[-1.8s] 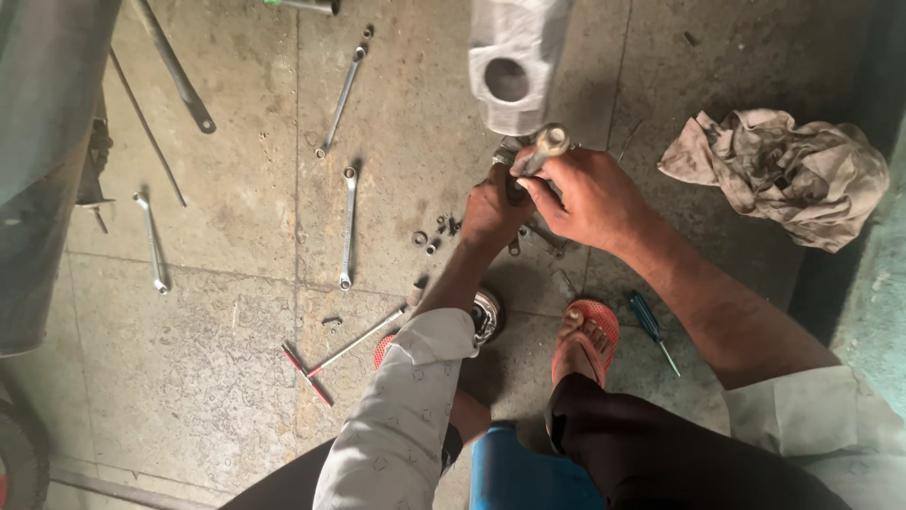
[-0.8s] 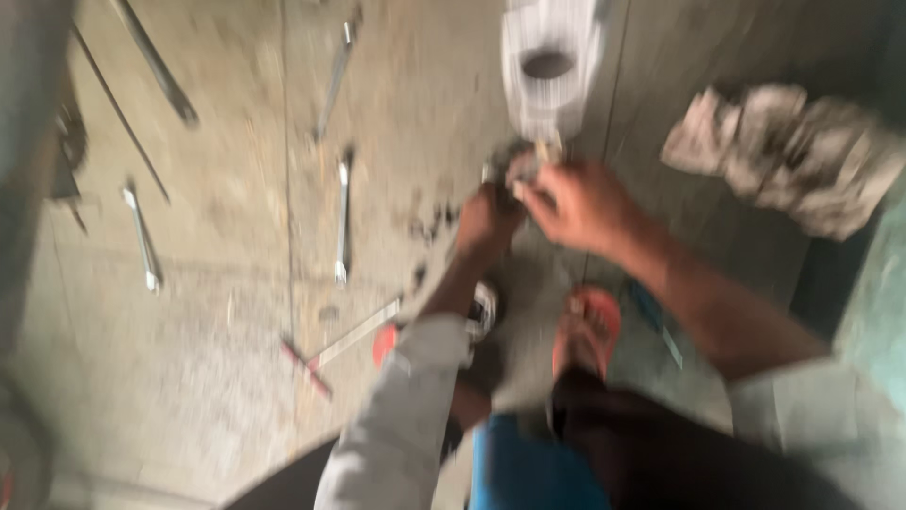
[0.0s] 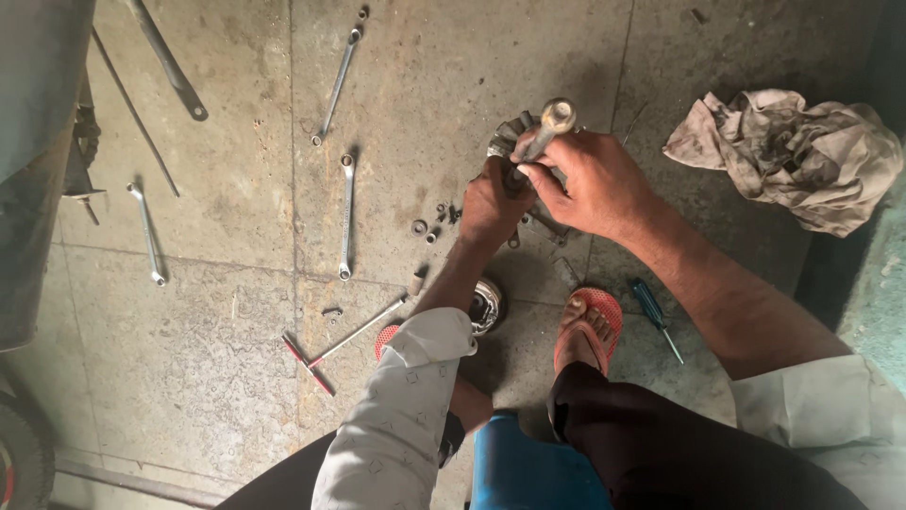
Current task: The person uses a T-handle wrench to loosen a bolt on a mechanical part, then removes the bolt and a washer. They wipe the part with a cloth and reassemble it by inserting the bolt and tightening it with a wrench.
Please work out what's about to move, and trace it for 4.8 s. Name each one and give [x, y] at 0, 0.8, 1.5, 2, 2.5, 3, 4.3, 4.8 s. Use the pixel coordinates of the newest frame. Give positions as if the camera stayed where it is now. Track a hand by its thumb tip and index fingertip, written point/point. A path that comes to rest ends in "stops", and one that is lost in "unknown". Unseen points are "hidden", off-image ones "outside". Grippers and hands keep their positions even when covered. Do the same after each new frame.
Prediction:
long steel rod: [541, 137] [678, 213] [711, 282] [685, 236] stops
dirty beige cloth: [790, 156] [790, 156] [790, 156] [790, 156] [790, 156] [790, 156] [775, 110] [242, 391]
small metal washer: hidden hidden [524, 217] [524, 217] [529, 203] [569, 159] hidden outside
small dark metal part: [515, 178] [549, 190] [582, 167] hidden hidden hidden hidden hidden
left hand: [530, 187]/[505, 173] [560, 195]/[547, 179] [617, 164]/[592, 162] [444, 270]/[432, 275] [435, 416]/[420, 405] [432, 412]/[420, 383] [344, 344]/[355, 274] [203, 273]/[224, 233]
right hand: [527, 173]/[526, 154] [638, 208]/[654, 193] [688, 236]/[713, 216] [741, 121]/[765, 101] [531, 210]/[540, 192] [569, 161]/[576, 150] outside [149, 503]/[22, 479]

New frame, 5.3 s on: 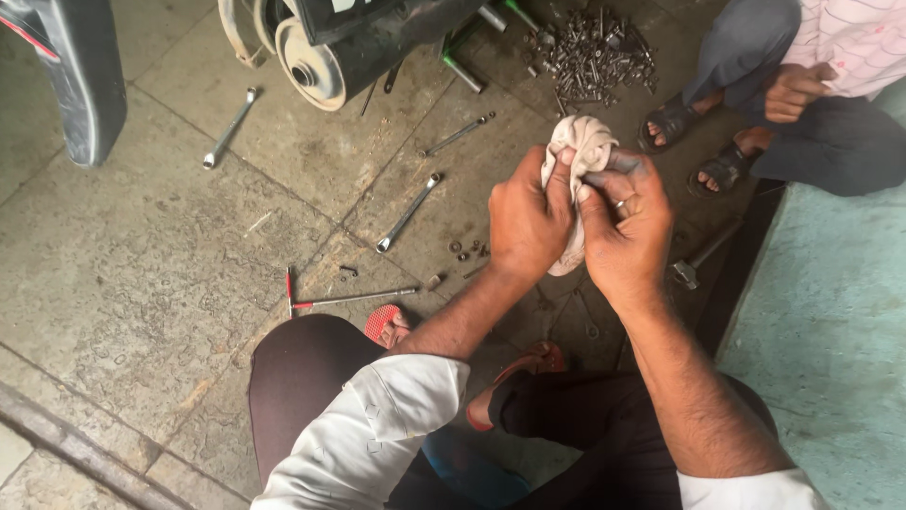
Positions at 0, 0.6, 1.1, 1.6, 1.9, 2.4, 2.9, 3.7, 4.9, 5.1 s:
dirty beige cloth: [576, 170] [516, 172] [551, 231] [517, 178] [542, 198] [510, 228] [530, 235] [509, 245] [556, 163] [553, 147]
small metal washer: hidden hidden hidden hidden hidden [595, 208] [574, 201] [576, 182] [561, 198] [559, 201]
left hand: [567, 156]/[559, 159] [495, 141]/[523, 160] [538, 184]/[568, 182] [499, 139]/[527, 139] [550, 183]/[565, 174] [477, 164]/[511, 161] [525, 184]/[536, 197] [530, 191]/[531, 189] [549, 207]/[545, 200] [554, 212]/[553, 202]
right hand: [587, 188]/[599, 152] [530, 247]/[533, 213] [574, 208]/[575, 194] [553, 232]/[557, 220] [556, 229]/[564, 183] [603, 215]/[607, 203] [590, 205]/[587, 195] [575, 192]/[575, 179] [574, 179]/[566, 149] [568, 153]/[590, 108]

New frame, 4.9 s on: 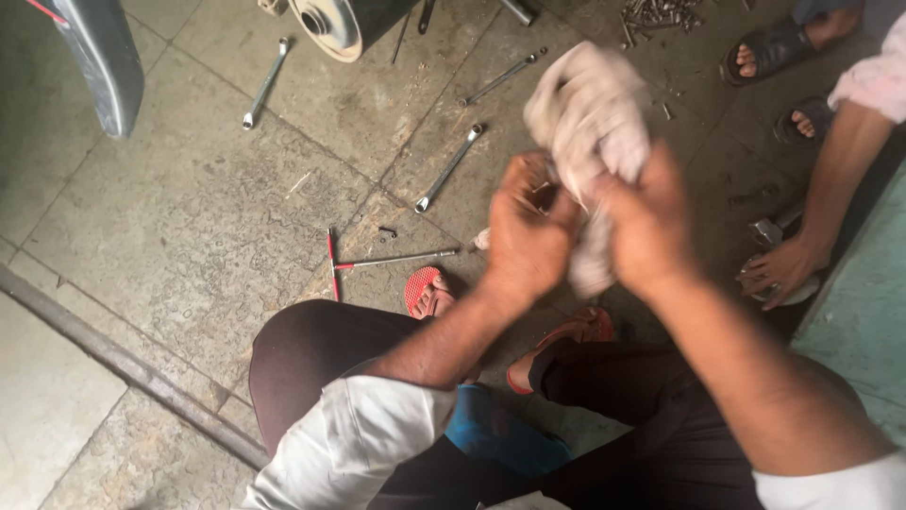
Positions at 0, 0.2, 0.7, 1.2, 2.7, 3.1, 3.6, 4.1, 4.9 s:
dirty beige cloth: [592, 135] [588, 115] [610, 137] [573, 207] [581, 237] [631, 196] [672, 181] [632, 228] [581, 171]
small metal washer: [594, 179] [592, 181] [631, 138] hidden [586, 130] [590, 156] [616, 187] [607, 172] [588, 167]
left hand: [582, 187]/[579, 177] [588, 192]/[588, 181] [619, 197]/[579, 159] [626, 150]/[602, 161] [580, 143]/[581, 149] [579, 174]/[604, 170] [601, 191]/[621, 217] [600, 187]/[598, 181] [594, 200]/[599, 181]
right hand: [612, 153]/[604, 118] [607, 122]/[634, 67] [637, 145]/[632, 142] [615, 143]/[621, 157] [615, 195]/[605, 159] [640, 170]/[638, 156] [655, 148]/[644, 131] [628, 166]/[626, 154] [618, 178]/[627, 116]

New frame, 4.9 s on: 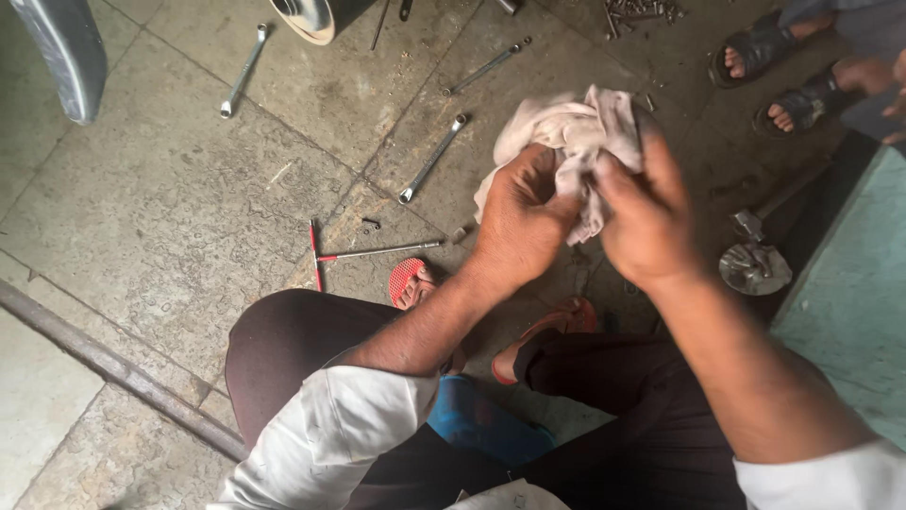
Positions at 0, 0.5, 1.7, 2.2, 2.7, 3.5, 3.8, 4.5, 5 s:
dirty beige cloth: [573, 149] [568, 111] [602, 140] [643, 217] [694, 217] [459, 382] stops
round black drum brake plate: hidden [515, 263] [515, 263] [515, 263] [515, 263] [528, 260] [527, 259] [476, 213] [498, 222]
small metal washer: [580, 144] [569, 141] [611, 142] hidden hidden hidden hidden hidden [441, 210]
left hand: [586, 179]/[591, 158] [573, 153]/[575, 145] [585, 169]/[576, 161] unknown
right hand: [611, 156]/[621, 89] [616, 133]/[640, 49] [622, 153]/[613, 147] [616, 137]/[620, 143] [664, 246]/[662, 245] [600, 380]/[597, 385] [600, 382]/[596, 385] [699, 93]/[680, 84] [469, 227]/[476, 212]

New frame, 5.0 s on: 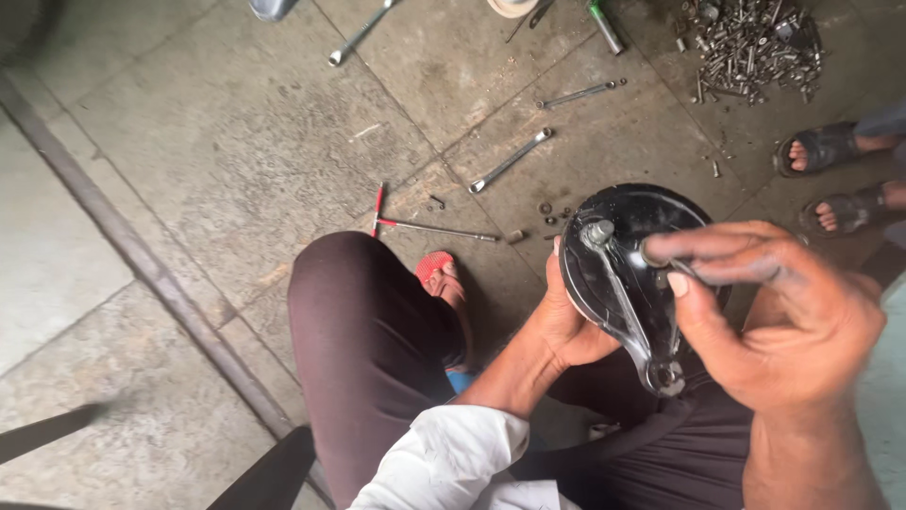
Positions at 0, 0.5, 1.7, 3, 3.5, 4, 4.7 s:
round black drum brake plate: [640, 269] [654, 293] [667, 308] [655, 290] [615, 251] [607, 269] [634, 284]
small metal washer: [651, 254] [642, 272] [632, 278] [626, 265] [580, 225] [578, 232] [604, 254]
left hand: [552, 231]/[648, 253] [571, 257]/[655, 272] [580, 265]/[648, 287] [572, 246]/[639, 258] [545, 219]/[613, 235] [544, 216]/[619, 239] [577, 237]/[629, 257]
right hand: [674, 279]/[700, 270] [621, 285]/[651, 250] [648, 295]/[653, 255] [671, 287]/[679, 241] [531, 344]/[562, 262] [604, 276]/[606, 241] [621, 271]/[625, 246]

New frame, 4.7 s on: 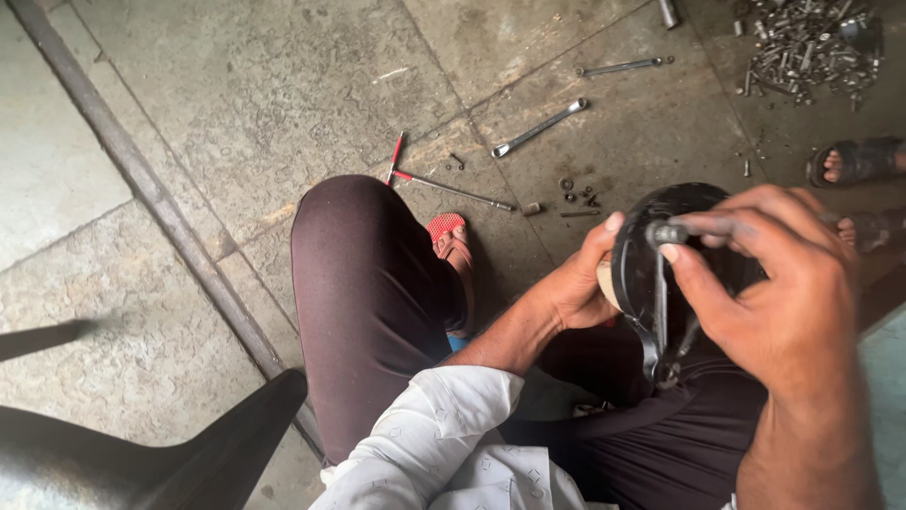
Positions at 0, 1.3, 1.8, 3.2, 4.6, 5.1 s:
round black drum brake plate: [677, 272] [730, 121] [672, 136] [776, 162] hidden hidden
flat metal brake lever arm: hidden [637, 276] [660, 295] [723, 256] [704, 296] [794, 293]
left hand: [616, 216]/[666, 244] [732, 111]/[682, 115] [662, 127]/[615, 136] [723, 178]/[706, 135] unknown
right hand: [676, 255]/[687, 229] [674, 278]/[674, 278] [638, 288]/[646, 291] [742, 287]/[718, 279] [708, 262]/[697, 271] [768, 239]/[738, 247]

